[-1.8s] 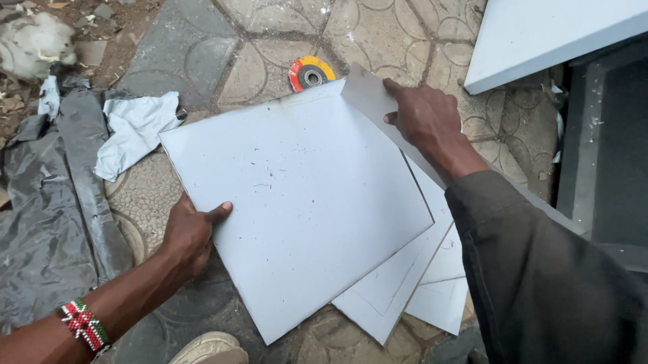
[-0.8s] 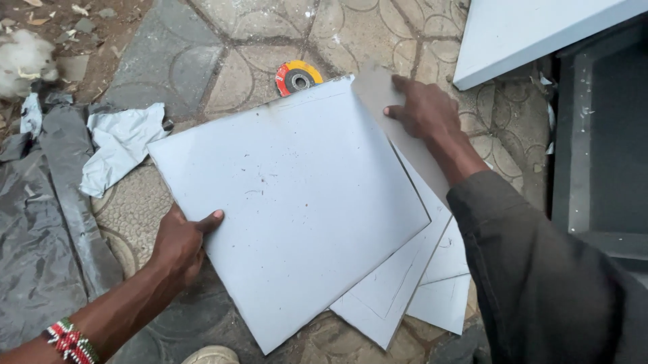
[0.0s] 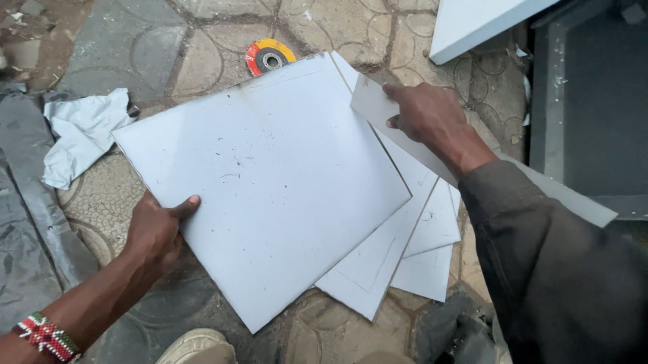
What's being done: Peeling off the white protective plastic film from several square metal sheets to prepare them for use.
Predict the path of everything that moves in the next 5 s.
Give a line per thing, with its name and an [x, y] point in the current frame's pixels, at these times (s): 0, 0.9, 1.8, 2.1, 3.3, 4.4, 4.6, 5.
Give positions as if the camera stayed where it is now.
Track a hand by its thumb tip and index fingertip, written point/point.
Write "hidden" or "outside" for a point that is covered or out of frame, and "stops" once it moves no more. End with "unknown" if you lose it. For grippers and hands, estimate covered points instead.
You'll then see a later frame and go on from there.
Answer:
square metal sheet with white film: [265, 182] [260, 183] [275, 197] [266, 204] [272, 200] [270, 194] [278, 202] [258, 214]
long narrow metal strip: [481, 162] [454, 274] [347, 295] [260, 222] [315, 323] [408, 339] [390, 332] [402, 289]
left hand: [197, 200]/[181, 185] [196, 207]/[179, 186] [198, 211]/[180, 190] [184, 211]/[160, 188] [200, 217]/[178, 191] [192, 213]/[178, 177] [178, 184]/[185, 170] [159, 176]/[154, 124]
right hand: [387, 123]/[387, 86] [435, 249]/[439, 208] [346, 304]/[340, 251] [236, 196]/[222, 151] [336, 333]/[295, 290] [409, 341]/[433, 304] [384, 342]/[390, 344] [329, 191]/[336, 152]

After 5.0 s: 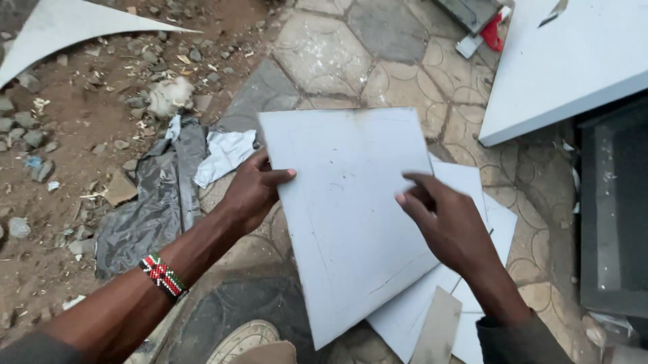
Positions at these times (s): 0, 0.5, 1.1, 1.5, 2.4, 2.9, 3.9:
square metal sheet with white film: [349, 212] [402, 189] [450, 225] outside outside outside outside
left hand: [301, 174]/[296, 148] [336, 179]/[343, 116] [416, 198]/[453, 116] [638, 286]/outside outside outside outside
right hand: [402, 202]/[407, 181] [311, 105]/[313, 99] [458, 94]/[456, 97] outside outside outside outside

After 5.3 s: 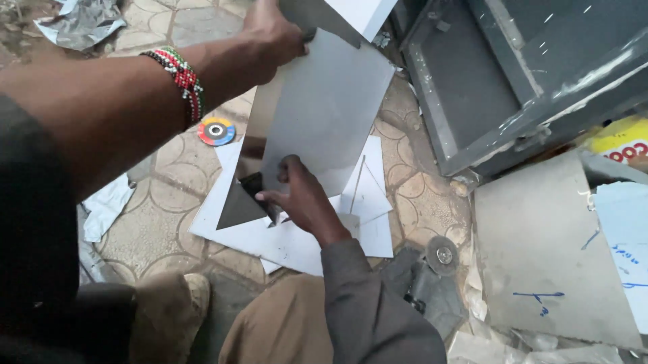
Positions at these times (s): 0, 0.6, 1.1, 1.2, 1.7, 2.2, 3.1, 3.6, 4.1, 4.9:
square metal sheet with white film: [314, 111] [269, 129] [237, 141] [230, 144] [202, 149] [187, 145] [182, 159] [181, 168] [181, 160] [178, 159]
black-and-white plastic film strip: [261, 197] [232, 245] [408, 228] [420, 222] [360, 100] [257, 75] [259, 94] [342, 118] [344, 118] [280, 90]
right hand: [261, 198]/[276, 176] [222, 227]/[224, 226] [449, 221]/[453, 219] [464, 213]/[466, 211] [367, 109]/[375, 91] [208, 75]/[212, 76] [251, 83]/[257, 69] [394, 91]/[393, 90] [347, 91]/[347, 85] [281, 58]/[278, 53]

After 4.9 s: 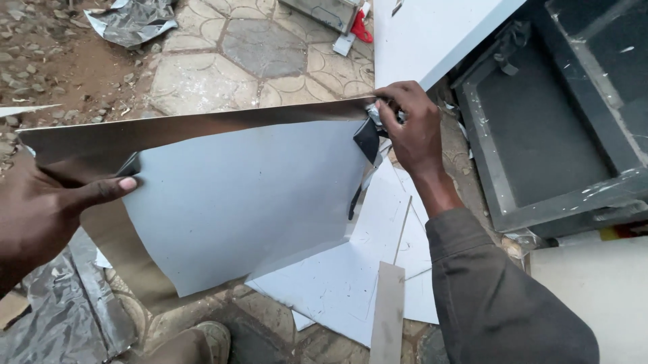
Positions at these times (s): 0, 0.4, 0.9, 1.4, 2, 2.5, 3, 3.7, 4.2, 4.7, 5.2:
square metal sheet with white film: [228, 197] [232, 197] [239, 196] [241, 193] [161, 194] [127, 203] [150, 198] stops
black-and-white plastic film strip: [371, 136] [369, 133] [386, 128] [365, 149] [401, 213] [492, 321] [435, 290] stops
left hand: [134, 183]/[131, 174] [136, 183]/[140, 172] [133, 186]/[139, 172] [129, 181]/[136, 180] [26, 170]/[15, 168] [2, 277]/outside [62, 234]/[51, 218] [196, 283]/[202, 262] [194, 296]/[202, 264] stops
right hand: [380, 100]/[376, 93] [382, 100]/[372, 94] [405, 98]/[393, 88] [373, 98]/[374, 96] [441, 208]/[444, 211] [530, 334]/[533, 322] [255, 272]/[251, 265] [211, 267]/[218, 268] [211, 266]/[217, 268] [216, 264]/[221, 267] [216, 267]/[223, 269]

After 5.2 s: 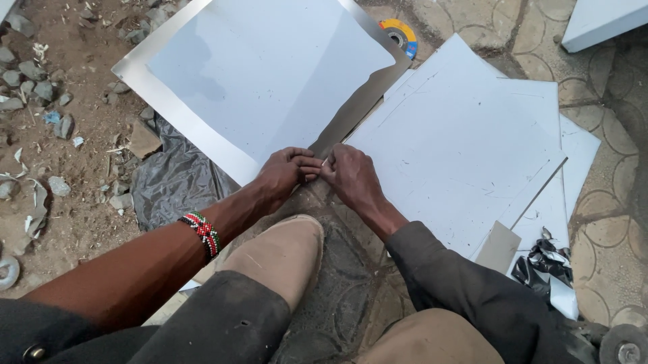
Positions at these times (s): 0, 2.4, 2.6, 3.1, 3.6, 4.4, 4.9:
square metal sheet with white film: [451, 150] [425, 162] [417, 161] [365, 113] [260, 51] stops
black-and-white plastic film strip: [326, 163] outside outside stops
left hand: [305, 183]/[312, 154] [374, 154]/[372, 132] [373, 144]/[352, 119] [344, 45]/[335, 50] [309, 54]/[322, 51] [391, 224]/[390, 205] [377, 223]/[381, 201]
right hand: [329, 163]/[335, 167] outside [628, 323]/[623, 299] [564, 209]/[561, 194] [570, 229]/[586, 224] [410, 258]/[410, 256] [407, 254]/[408, 255]

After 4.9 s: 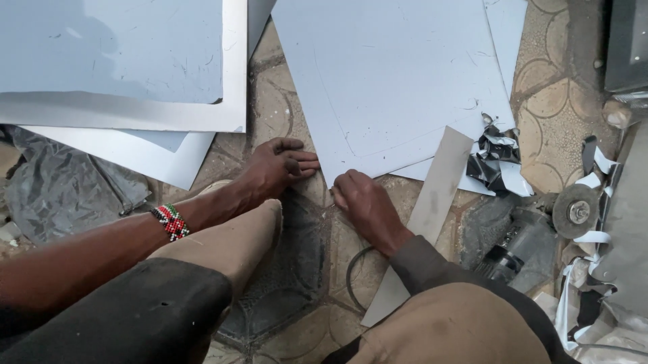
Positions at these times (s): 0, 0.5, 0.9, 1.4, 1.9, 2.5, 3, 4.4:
square metal sheet with white film: [390, 71] [388, 74] [385, 73] [377, 111] [372, 103] [366, 96] [373, 102] [350, 42]
black-and-white plastic film strip: hidden [347, 157] [342, 155] [586, 59] [640, 75] [586, 81] outside [584, 145]
left hand: [299, 170]/[302, 145] [308, 174]/[303, 146] [327, 156]/[315, 157] [272, 170]/[259, 169] [323, 183]/[330, 154] [330, 202]/[367, 157] [333, 193]/[369, 181] [261, 91]/[310, 88]
right hand: [334, 191]/[338, 192] [369, 152]/[371, 151] [364, 134]/[369, 134] outside outside [459, 36]/[459, 34] outside [442, 112]/[437, 99]

